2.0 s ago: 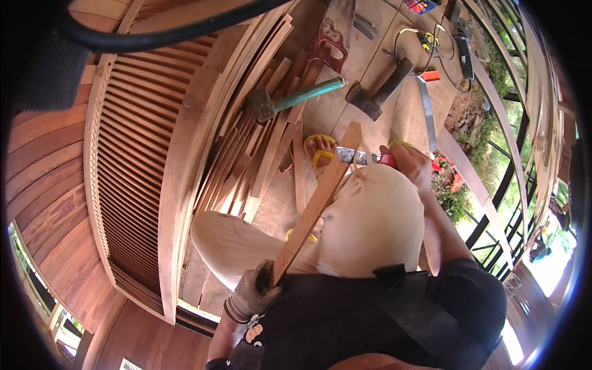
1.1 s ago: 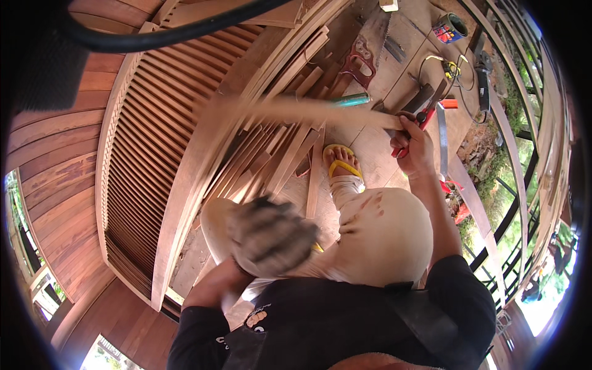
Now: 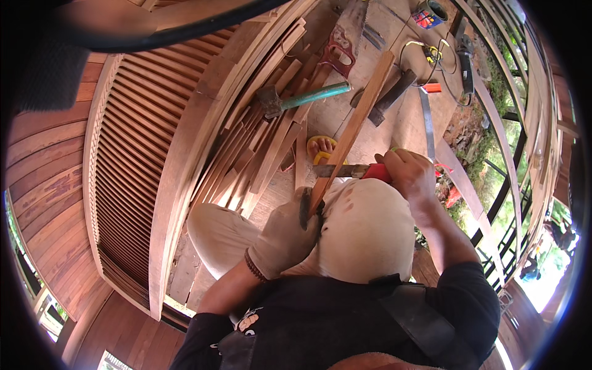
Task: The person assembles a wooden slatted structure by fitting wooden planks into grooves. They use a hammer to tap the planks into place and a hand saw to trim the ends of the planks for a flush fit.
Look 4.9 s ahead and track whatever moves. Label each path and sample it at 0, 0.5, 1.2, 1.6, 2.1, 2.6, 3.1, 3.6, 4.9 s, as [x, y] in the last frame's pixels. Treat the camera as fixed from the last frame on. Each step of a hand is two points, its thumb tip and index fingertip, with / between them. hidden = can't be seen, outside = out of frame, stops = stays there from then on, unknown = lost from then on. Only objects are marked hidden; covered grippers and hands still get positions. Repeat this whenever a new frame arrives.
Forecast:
narrow wooden slat: [352, 132] [355, 143] [308, 65] [335, 116] [341, 97] [343, 115] [350, 121] [355, 119] [343, 149]
red-handled knife: [363, 171] [373, 166] [348, 76] [348, 145] [352, 173] [363, 168] [365, 171] [367, 173] [385, 141]
left hand: [316, 213]/[311, 194] [314, 230]/[305, 210] [327, 154]/[316, 139] [297, 157]/[323, 175] [316, 176]/[316, 148] [301, 208]/[308, 185] [305, 211]/[315, 204] [302, 227]/[311, 208] [288, 251]/[285, 230]
right hand: [375, 174]/[382, 162] [382, 165]/[395, 164] [326, 108]/[327, 100] [361, 113]/[353, 102] [358, 171]/[380, 164] [367, 174]/[375, 160] [369, 175]/[378, 159] [373, 170]/[378, 154] [383, 138]/[392, 145]

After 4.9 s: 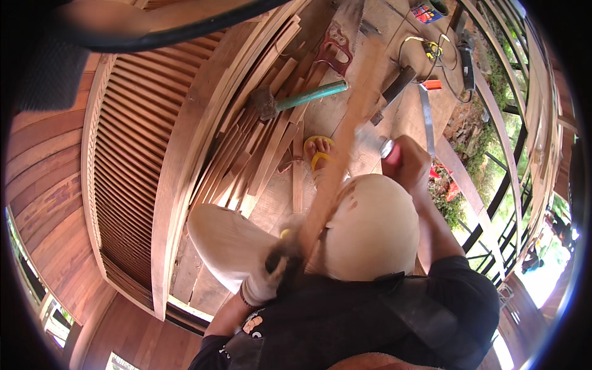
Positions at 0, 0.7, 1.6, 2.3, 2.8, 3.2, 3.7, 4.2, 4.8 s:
narrow wooden slat: [340, 153] [316, 91] [322, 108] [325, 108] [333, 117] [338, 116] [322, 110] [330, 114] [343, 123]
red-handled knife: [384, 146] [352, 84] [351, 187] [347, 187] [360, 182] [358, 185] [349, 185] [352, 189] [365, 179]
left hand: [286, 256]/[283, 235] [302, 152]/[307, 144] [336, 178]/[328, 150] [328, 178]/[327, 155] [323, 196]/[322, 175] [325, 211]/[315, 176] [318, 197]/[323, 177] [330, 195]/[335, 175] [317, 223]/[317, 216]
right hand: [382, 143]/[391, 151] [326, 115]/[324, 117] [359, 181]/[377, 174] [354, 169]/[378, 171] [369, 178]/[373, 167] [367, 181]/[368, 166] [362, 171]/[366, 164] [368, 176]/[366, 166] [370, 174]/[375, 163]

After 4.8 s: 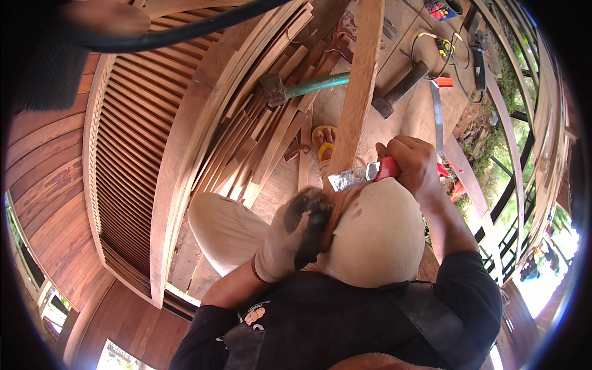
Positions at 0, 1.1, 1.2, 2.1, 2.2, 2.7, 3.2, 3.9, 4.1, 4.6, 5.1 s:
narrow wooden slat: [354, 111] [349, 138] [347, 143] [331, 200] [323, 218] [323, 211] [282, 212] [215, 94] [184, 64] [173, 54] [162, 49]
red-handled knife: [374, 171] [431, 67] [431, 72] [380, 180] [389, 178] [381, 182] [437, 138] [357, 59] [344, 72] stops
left hand: [323, 214]/[323, 207] [293, 230]/[294, 215] [302, 221]/[307, 204] [303, 234]/[309, 215] [304, 242]/[313, 219] [291, 244]/[287, 225] [270, 242]/[274, 219] [219, 109]/[221, 102] [174, 65]/[177, 62] [163, 53]/[169, 52] [158, 49]/[163, 45]
right hand: [379, 166]/[385, 154] [391, 80]/[391, 89] [388, 84]/[388, 96] [388, 180]/[401, 177] [391, 179]/[403, 179] [388, 179]/[401, 179] [408, 146]/[413, 160] [364, 71]/[369, 60] [350, 72]/[352, 62] [209, 45]/[211, 39] [197, 58]/[204, 56]

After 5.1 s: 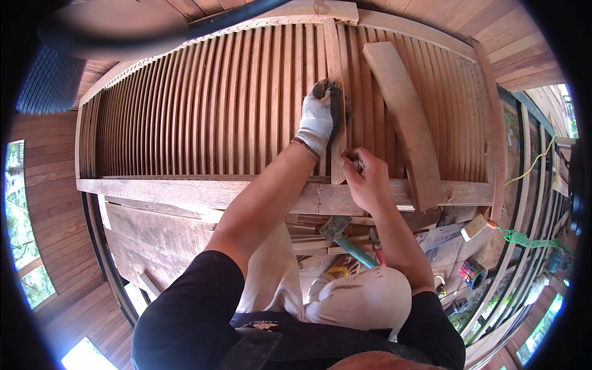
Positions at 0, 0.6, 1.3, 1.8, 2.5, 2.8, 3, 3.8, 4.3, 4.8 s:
narrow wooden slat: [337, 97] [337, 105] [390, 124] [393, 144] [384, 151] [380, 153] [381, 153] [383, 149] [381, 143] [374, 144]
wide wooden plank with dowels: [407, 118] [408, 116] [413, 130] [413, 152] [405, 158] [402, 160] [402, 159] [405, 157] [400, 150] [397, 149]
left hand: [334, 86]/[339, 87] [337, 82]/[338, 88] [383, 126]/[387, 128] [385, 150]/[390, 143] [375, 160]/[380, 147] [373, 162]/[379, 153] [377, 154]/[378, 147] [392, 122]/[387, 127] [383, 132]/[381, 124] [381, 99]/[381, 101]
right hand: [342, 160]/[345, 161] [405, 143]/[428, 127] [414, 153]/[427, 136] [418, 175]/[429, 155] [408, 181]/[424, 160] [407, 183]/[422, 160] [407, 177]/[420, 155] [413, 160]/[421, 146] [408, 159]/[417, 143] [402, 164]/[414, 142]

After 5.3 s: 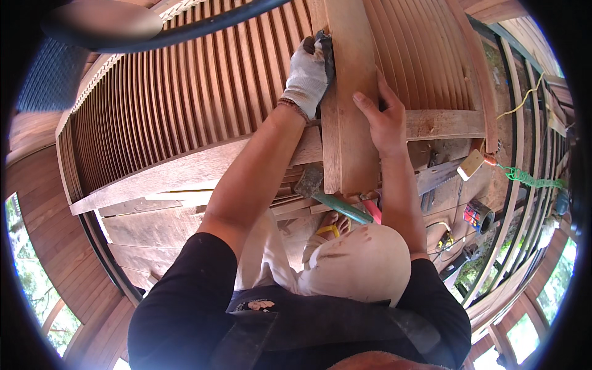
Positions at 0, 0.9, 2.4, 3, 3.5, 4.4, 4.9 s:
narrow wooden slat: [327, 79] [361, 85] [281, 56] [271, 48] [277, 49] [285, 45] [284, 44]
wide wooden plank with dowels: [353, 81] [374, 89] [303, 45] [295, 39] [299, 39] [302, 35] [303, 35]
left hand: [326, 36]/[330, 41] [323, 27]/[349, 36] [281, 28]/[272, 26] [273, 15]/[273, 24] [283, 18]/[254, 15] [289, 13]/[258, 9] [289, 15]/[259, 12]
right hand: [356, 93]/[372, 68] [385, 97]/[365, 81] [293, 48]/[316, 27] [290, 45]/[314, 23] [296, 42]/[316, 23] [301, 48]/[315, 30] [299, 49]/[317, 32]

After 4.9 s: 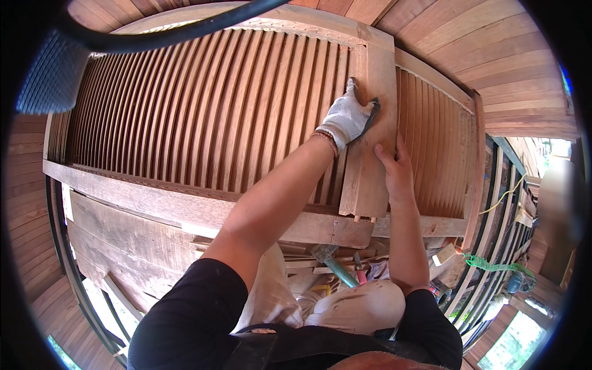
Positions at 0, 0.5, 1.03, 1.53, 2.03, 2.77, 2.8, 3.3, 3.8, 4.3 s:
narrow wooden slat: [356, 125] [354, 127] [356, 127] [355, 128] [349, 126] [337, 128] [337, 127] [336, 125] [331, 138] [341, 154]
wide wooden plank with dowels: [378, 128] [377, 128] [378, 127] [377, 128] [375, 127] [366, 134] [366, 134] [367, 132] [363, 144] [367, 157]
long notched wooden rail: [194, 210] [194, 210] [194, 210] [194, 210] [194, 210] [194, 210] [194, 210] [194, 210] [194, 210] [215, 223]
left hand: [377, 105]/[345, 79] [376, 104]/[346, 76] [376, 103]/[347, 75] [378, 104]/[346, 78] [375, 101]/[342, 76] [371, 99]/[346, 82] [370, 99]/[345, 81] [365, 101]/[349, 79] [351, 107]/[342, 94] [310, 252]/[323, 210]
right hand: [377, 145]/[388, 129] [376, 144]/[387, 128] [377, 143]/[386, 128] [377, 144]/[386, 127] [375, 142]/[386, 125] [367, 147]/[380, 129] [367, 147]/[380, 129] [367, 141]/[386, 124] [372, 163]/[378, 139] [377, 168]/[384, 145]

